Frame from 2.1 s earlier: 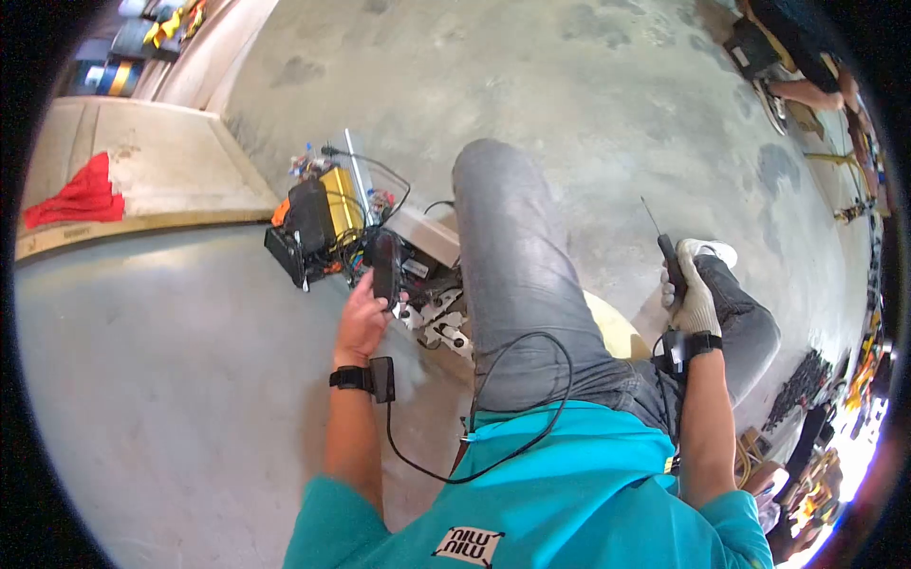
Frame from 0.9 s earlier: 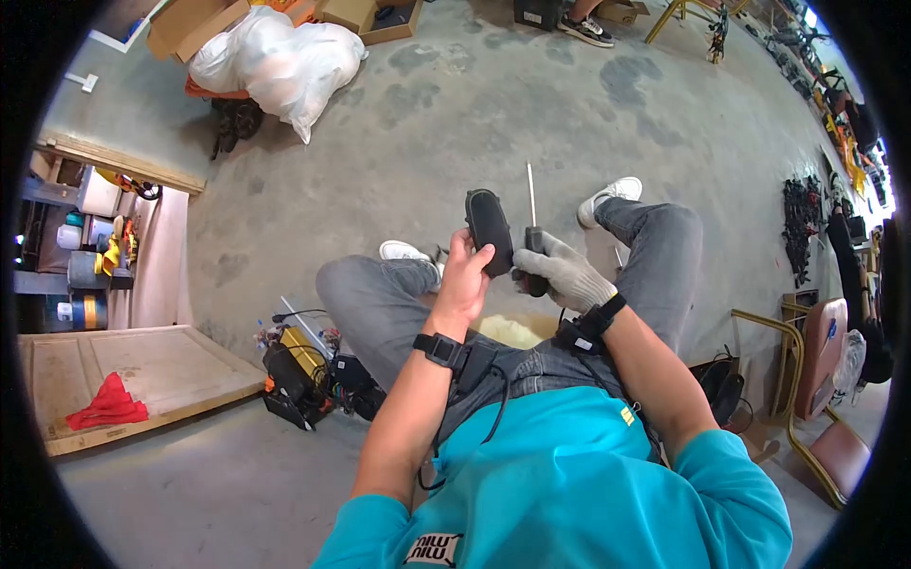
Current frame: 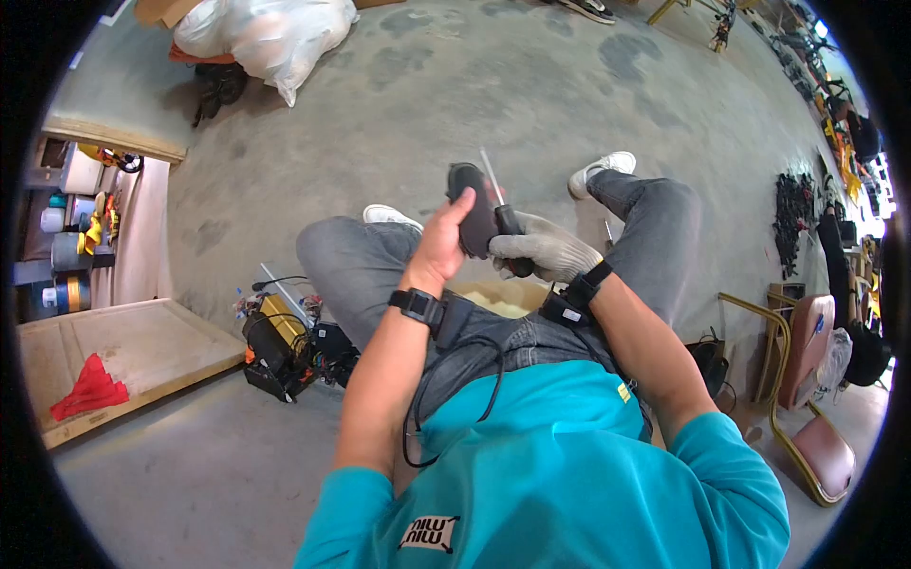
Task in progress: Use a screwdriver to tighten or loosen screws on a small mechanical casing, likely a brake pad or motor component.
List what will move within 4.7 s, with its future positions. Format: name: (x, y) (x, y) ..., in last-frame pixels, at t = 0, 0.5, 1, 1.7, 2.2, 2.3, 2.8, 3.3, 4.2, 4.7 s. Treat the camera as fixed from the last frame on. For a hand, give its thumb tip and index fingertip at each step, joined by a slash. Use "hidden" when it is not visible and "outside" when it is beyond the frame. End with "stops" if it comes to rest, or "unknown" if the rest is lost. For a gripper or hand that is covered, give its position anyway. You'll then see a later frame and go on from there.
black oval casing with metal plate: (473, 211) (441, 204) (440, 202) (449, 213) (450, 212) (455, 217) stops
screwdriver with black and red handle: (504, 213) (582, 171) (765, 241) (534, 203) (540, 192) (538, 187) (538, 186) (535, 189) stops
left hand: (465, 188)/(488, 186) (410, 182)/(452, 177) (412, 184)/(444, 178) (423, 191)/(452, 189) (429, 193)/(451, 190) (434, 193)/(453, 187) (445, 193)/(455, 182) (446, 194)/(453, 180) (452, 197)/(455, 180) (452, 200)/(453, 182)
right hand: (492, 245)/(489, 244) (584, 209)/(581, 204) (770, 290)/(753, 240) (560, 210)/(551, 197) (574, 198)/(563, 189) (573, 195)/(561, 185) (575, 186)/(564, 179) (574, 186)/(564, 187) (577, 184)/(562, 199) (571, 188)/(562, 200)

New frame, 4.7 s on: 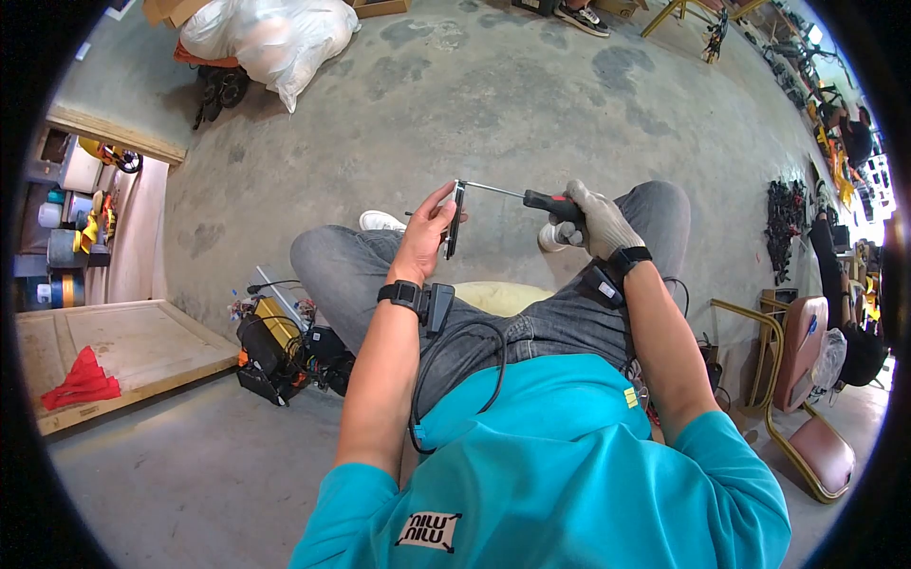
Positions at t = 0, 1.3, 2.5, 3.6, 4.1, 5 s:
right hand: (564, 190)/(556, 203) (569, 188)/(557, 192) (574, 178)/(561, 176) (572, 184)/(561, 187) (561, 201)/(551, 201) (560, 196)/(551, 204)

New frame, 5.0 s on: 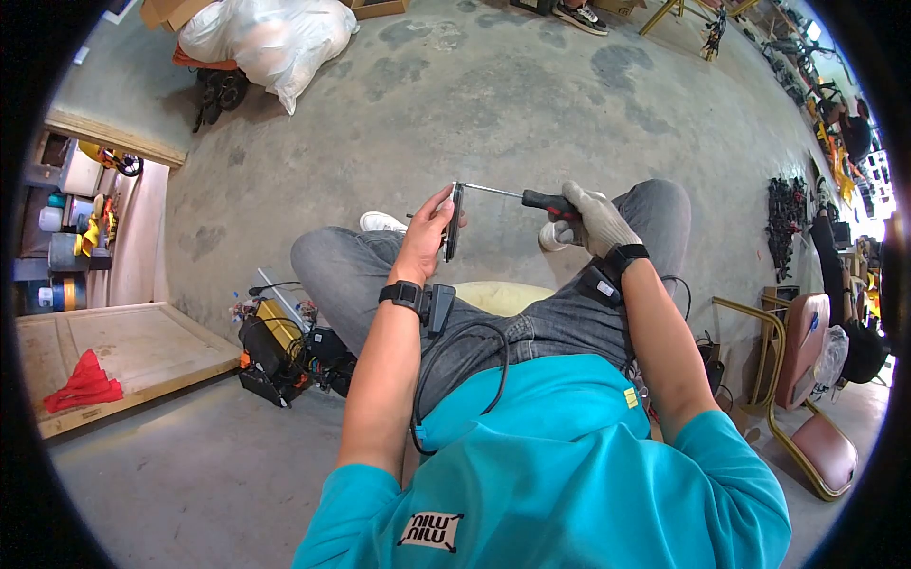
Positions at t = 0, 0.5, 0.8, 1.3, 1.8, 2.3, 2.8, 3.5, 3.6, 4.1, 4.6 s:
black oval casing with metal plate: (454, 222) (455, 222) (454, 222) (454, 222) (453, 221) (450, 220) (434, 213) (444, 213) (447, 215) (441, 216) (461, 203)
left hand: (447, 202)/(450, 188) (447, 202)/(451, 189) (448, 202)/(451, 189) (444, 200)/(449, 188) (445, 201)/(449, 189) (442, 198)/(447, 187) (413, 190)/(438, 193) (453, 213)/(456, 197) (454, 214)/(457, 200) (449, 214)/(452, 200) (468, 200)/(472, 194)
right hand: (559, 195)/(550, 203) (560, 195)/(553, 194) (565, 187)/(555, 188) (560, 197)/(551, 199) (565, 182)/(555, 187) (566, 187)/(556, 185) (565, 188)/(557, 186) (563, 191)/(555, 194) (563, 191)/(554, 193) (564, 191)/(557, 195) (575, 188)/(566, 186)

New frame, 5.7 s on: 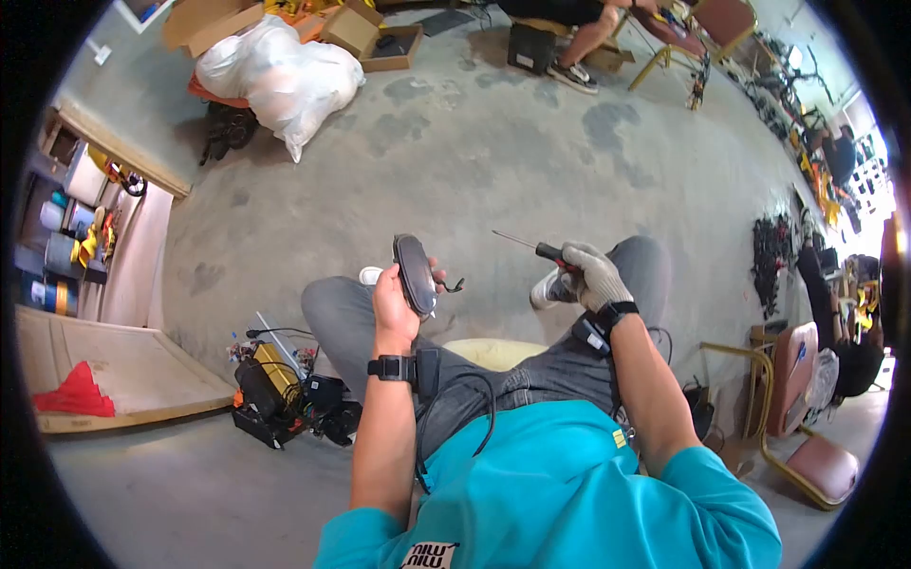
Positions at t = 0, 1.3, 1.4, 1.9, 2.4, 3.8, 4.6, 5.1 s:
black oval casing with metal plate: (414, 275) (414, 266) (413, 265) (414, 263) (410, 267) (428, 261) (442, 272) (450, 273)
screwdriver with black and red handle: (542, 250) (626, 193) (629, 190) (613, 188) (609, 199) (547, 216) (529, 264) (520, 267)
left hand: (391, 265)/(418, 252) (392, 257)/(412, 251) (390, 255)/(408, 248) (394, 255)/(408, 247) (389, 257)/(403, 250) (406, 249)/(428, 241) (428, 260)/(440, 251) (438, 261)/(450, 256)
right hand: (566, 249)/(560, 248) (667, 208)/(652, 200) (670, 206)/(655, 198) (656, 202)/(642, 193) (655, 210)/(638, 201) (589, 218)/(581, 210) (563, 263)/(553, 257) (555, 261)/(545, 261)

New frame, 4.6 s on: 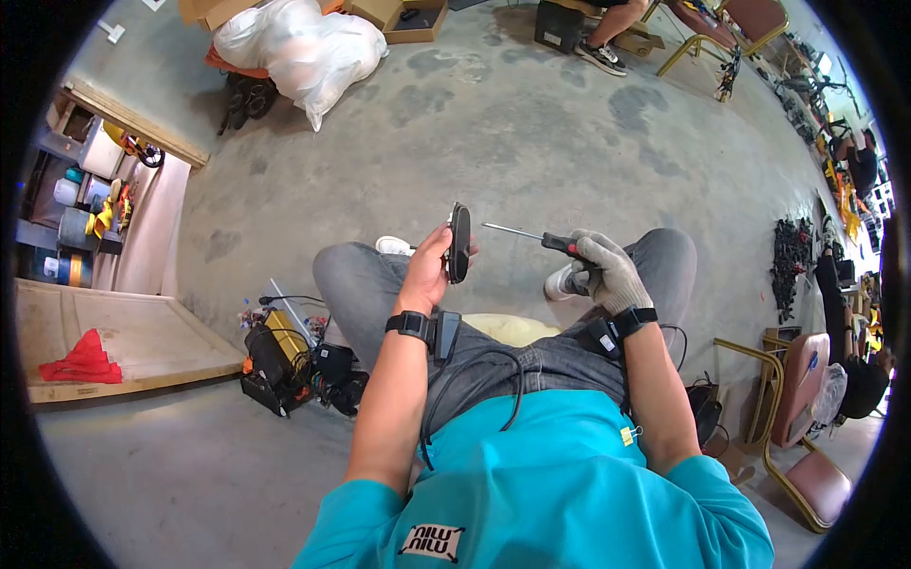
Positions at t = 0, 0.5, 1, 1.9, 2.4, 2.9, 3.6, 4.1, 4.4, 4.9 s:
screwdriver with black and red handle: (548, 240) (538, 243) (537, 241) (536, 249) (533, 253) (533, 248) stops
left hand: (444, 230)/(457, 221) (454, 231)/(467, 227) stops
right hand: (583, 241)/(573, 235) (575, 239)/(565, 238) (573, 240)/(561, 239) (573, 239)/(566, 262) (570, 244)/(554, 252) (566, 248)/(556, 255) (567, 252)/(559, 249) (579, 230)/(568, 229) (567, 242)/(559, 241) (577, 229)/(564, 231)

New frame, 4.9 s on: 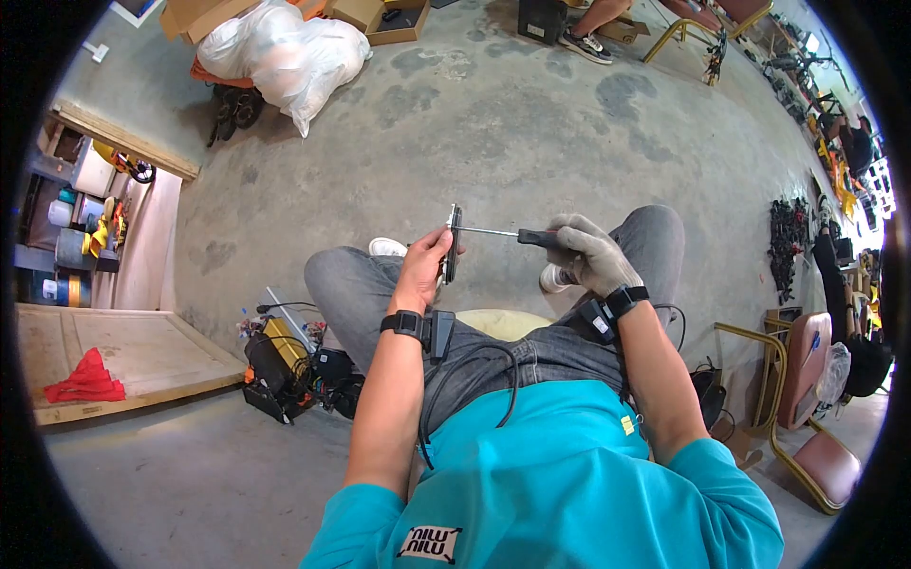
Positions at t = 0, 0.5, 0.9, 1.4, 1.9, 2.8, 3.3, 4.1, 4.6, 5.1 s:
black oval casing with metal plate: (451, 243) (452, 243) (452, 244) (453, 245) (452, 243) (451, 242) (451, 242) (443, 237) (431, 238) (431, 241)
left hand: (446, 233)/(453, 228) (444, 233)/(452, 228) (444, 233)/(452, 228) (444, 233)/(452, 229) (443, 232)/(453, 231) (444, 231)/(453, 227) (444, 231)/(452, 226) (433, 226)/(447, 225) stops
right hand: (566, 219)/(554, 222) (558, 238)/(546, 237) (556, 239)/(545, 240) (567, 220)/(553, 221) (562, 232)/(552, 229) (558, 232)/(547, 229) (558, 233)/(545, 232) (563, 230)/(551, 227) stops

